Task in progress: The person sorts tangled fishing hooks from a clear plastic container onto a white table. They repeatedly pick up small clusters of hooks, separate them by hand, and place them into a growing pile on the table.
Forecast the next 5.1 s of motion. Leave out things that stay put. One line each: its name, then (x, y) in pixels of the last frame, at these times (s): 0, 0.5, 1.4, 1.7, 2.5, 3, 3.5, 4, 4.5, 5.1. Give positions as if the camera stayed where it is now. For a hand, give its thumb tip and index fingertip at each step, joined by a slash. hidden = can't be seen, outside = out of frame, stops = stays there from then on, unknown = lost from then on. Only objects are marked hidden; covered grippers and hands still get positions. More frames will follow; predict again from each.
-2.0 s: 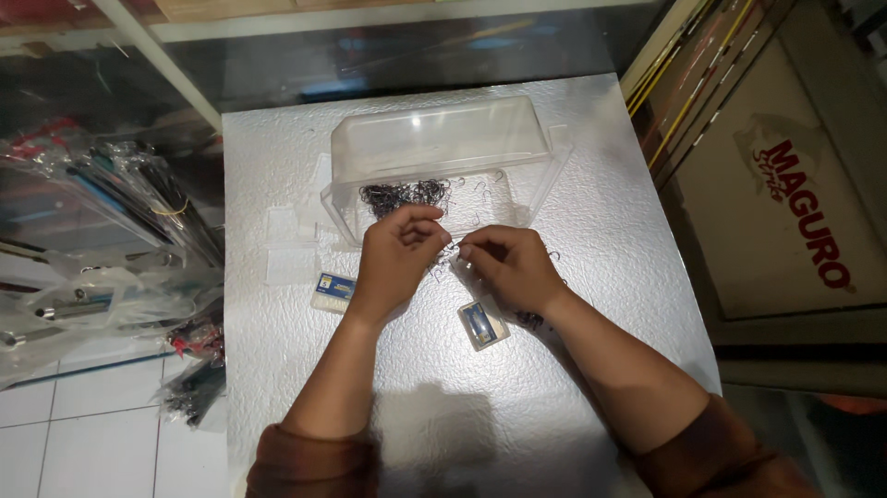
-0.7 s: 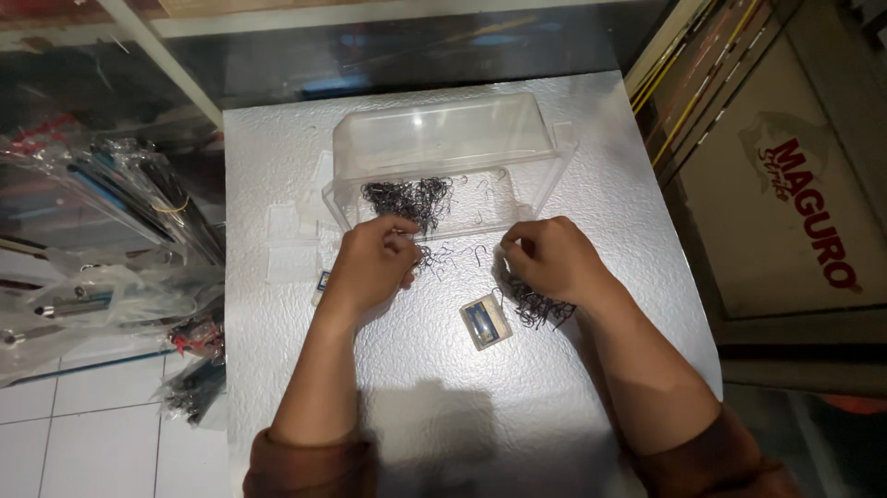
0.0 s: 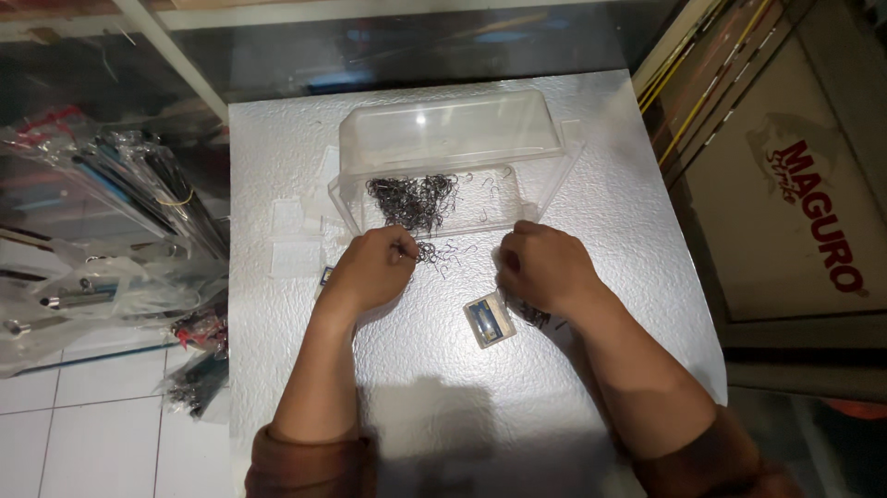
small tangled cluster of fishing hooks: (427, 253) (426, 253) (434, 259) (427, 254) (427, 254) (441, 250) (435, 254) (445, 256) hidden hidden
single black fishing hook: hidden hidden hidden hidden hidden (466, 240) (464, 240) (461, 241) (465, 243) (513, 202)
left hand: (407, 266)/(417, 261) (406, 263)/(418, 266) (425, 255)/(438, 257) (403, 231)/(402, 217) (398, 210)/(398, 213) (438, 232)/(443, 229) (414, 234)/(418, 239) (435, 250)/(447, 247) (457, 256)/(463, 255) (447, 244)/(461, 239)
right hand: (505, 269)/(510, 266) (484, 264)/(481, 260) (450, 275)/(442, 276) (458, 263)/(451, 259) (464, 258)/(457, 252) (483, 238)/(482, 238) (479, 240)/(477, 239) (476, 242)/(473, 238) (477, 243)/(475, 240) (532, 206)/(531, 207)

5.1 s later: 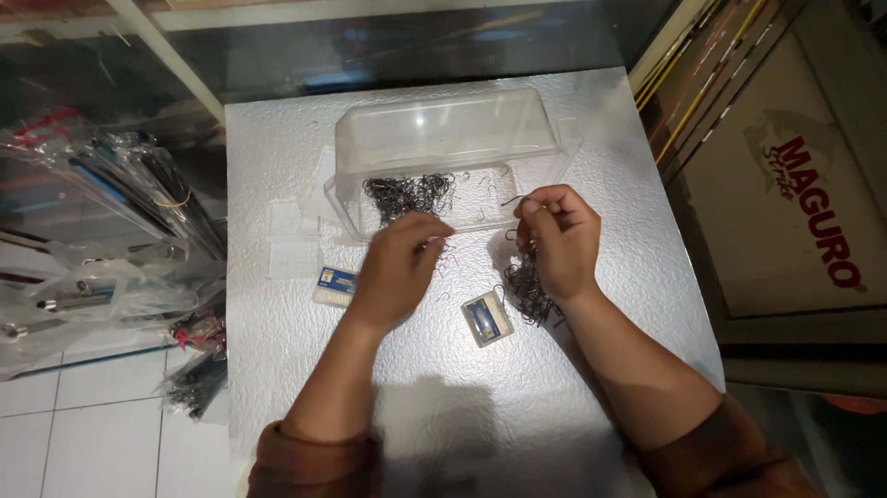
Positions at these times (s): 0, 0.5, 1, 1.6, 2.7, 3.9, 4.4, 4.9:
pile of sorted black fishing hooks: (525, 289) (525, 289) (525, 289) (525, 289) (525, 289) (553, 275) (536, 280) (569, 234)
single black fishing hook: (510, 201) (508, 202) (511, 200) (472, 241) hidden hidden hidden hidden
left hand: (443, 243)/(458, 237) (433, 276)/(437, 271) (423, 263)/(429, 268) (469, 248)/(472, 244) (448, 236)/(450, 236) (453, 238)/(454, 238) stops
right hand: (529, 204)/(527, 205) (524, 206)/(525, 205) (526, 204)/(527, 204) (476, 243)/(471, 239) (525, 290)/(521, 282) (528, 292)/(529, 261) (509, 292)/(503, 285) (549, 226)/(555, 230)

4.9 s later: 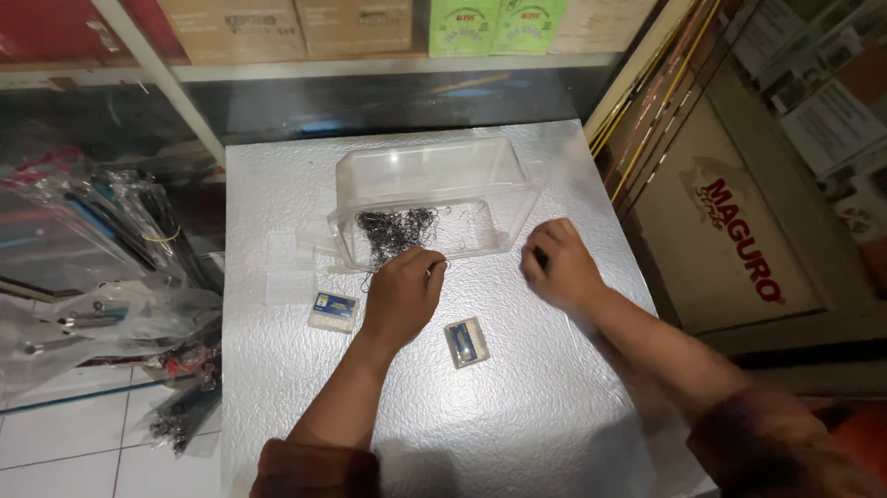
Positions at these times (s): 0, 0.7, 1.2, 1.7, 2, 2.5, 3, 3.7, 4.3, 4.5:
pile of sorted black fishing hooks: (541, 257) (545, 234) stops
left hand: (442, 264)/(444, 265) (435, 258)/(437, 259) (440, 259)/(446, 253) (407, 242)/(419, 236) (381, 240)/(400, 229) (374, 266)/(383, 263) (371, 275)/(374, 272) (397, 276)/(405, 258) (424, 277)/(427, 259) (425, 279)/(428, 263)
right hand: (523, 252)/(528, 255) (548, 293)/(546, 287) (451, 269)/(446, 244) (466, 271)/(458, 273) (477, 293)/(476, 291) (485, 281)/(477, 277) (475, 288)/(467, 283) (464, 281)/(455, 276) (446, 288)/(440, 283) (446, 289)/(438, 283)

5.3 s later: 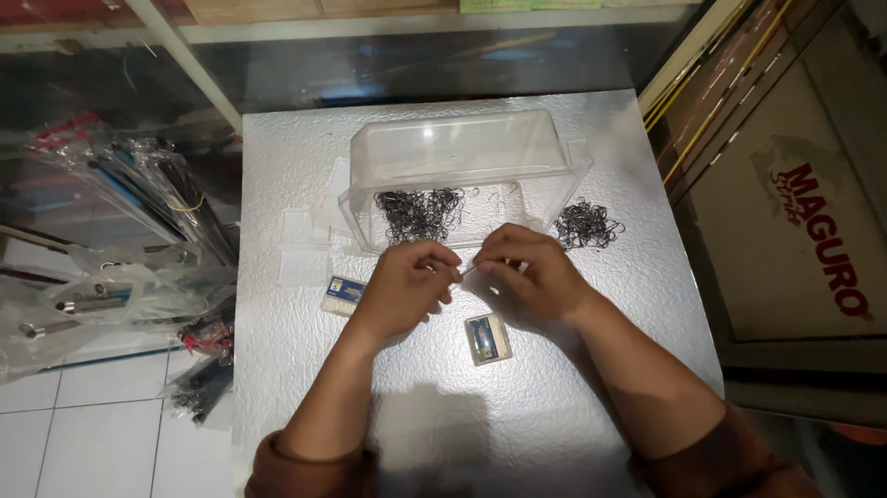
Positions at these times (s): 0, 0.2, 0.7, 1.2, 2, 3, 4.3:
left hand: (452, 276)/(458, 268) (422, 248)/(429, 242) (419, 248)/(426, 244) (416, 264)/(423, 262) (438, 272)/(449, 270) (391, 261)/(406, 260) (432, 282)/(437, 277)
right hand: (481, 263)/(471, 261) (500, 257)/(492, 256) (505, 282)/(500, 284) (511, 272)/(509, 269) (473, 274)/(462, 262) (517, 275)/(518, 273) (483, 280)/(474, 270)

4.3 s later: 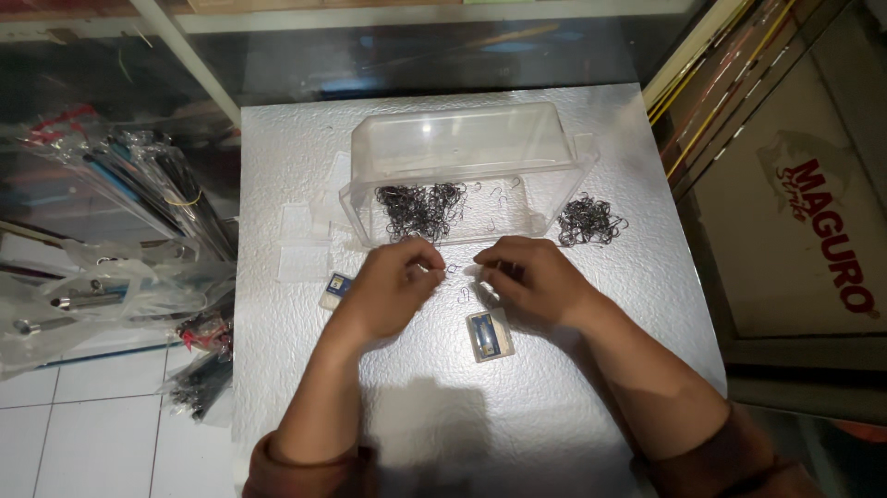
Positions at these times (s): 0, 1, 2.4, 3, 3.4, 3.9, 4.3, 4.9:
left hand: (433, 279)/(438, 274) (460, 318)/(457, 304) (408, 276)/(417, 273) (415, 293)/(425, 303) (401, 270)/(411, 274) (390, 268)/(403, 268) (382, 279)/(393, 262) (379, 267)/(398, 261)
right hand: (486, 277)/(476, 267) (493, 304)/(481, 305) (536, 274)/(526, 269) (537, 266)/(520, 266) (537, 272)/(527, 268) (545, 256)/(534, 247) (538, 265)/(526, 257) (540, 264)/(532, 264)

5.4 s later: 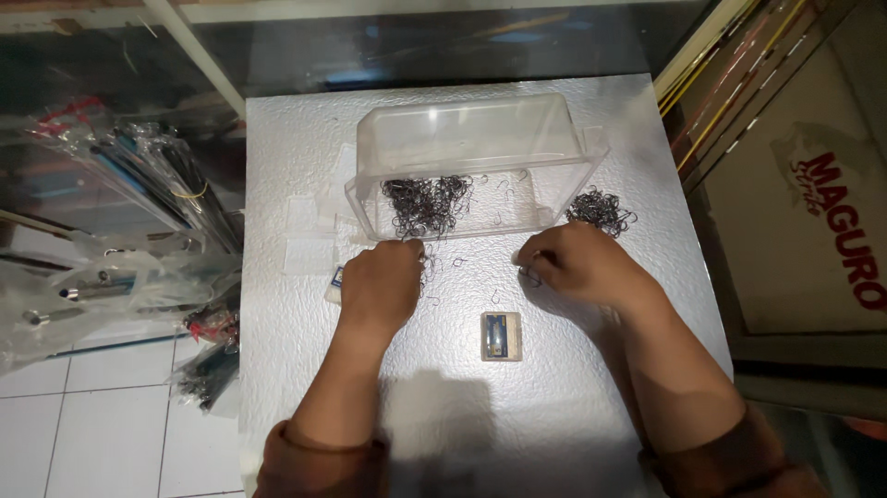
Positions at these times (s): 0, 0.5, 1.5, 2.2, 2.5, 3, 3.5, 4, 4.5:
small tangled cluster of fishing hooks: (424, 260) (420, 262) (407, 268) (407, 268) (407, 268) (418, 269) stops
left hand: (404, 267)/(418, 265) (442, 264)/(452, 261) (425, 255)/(439, 253) (452, 297)/(458, 292) (438, 289)/(443, 295) (387, 262)/(410, 254) (389, 267)/(403, 262) (380, 265)/(396, 261) (390, 265)/(407, 261)
right hand: (534, 267)/(520, 267) (492, 267)/(477, 251) (491, 278)/(475, 275) (488, 291)/(484, 286) (520, 266)/(520, 265) (489, 296)/(476, 296) (497, 285)/(479, 277) stops

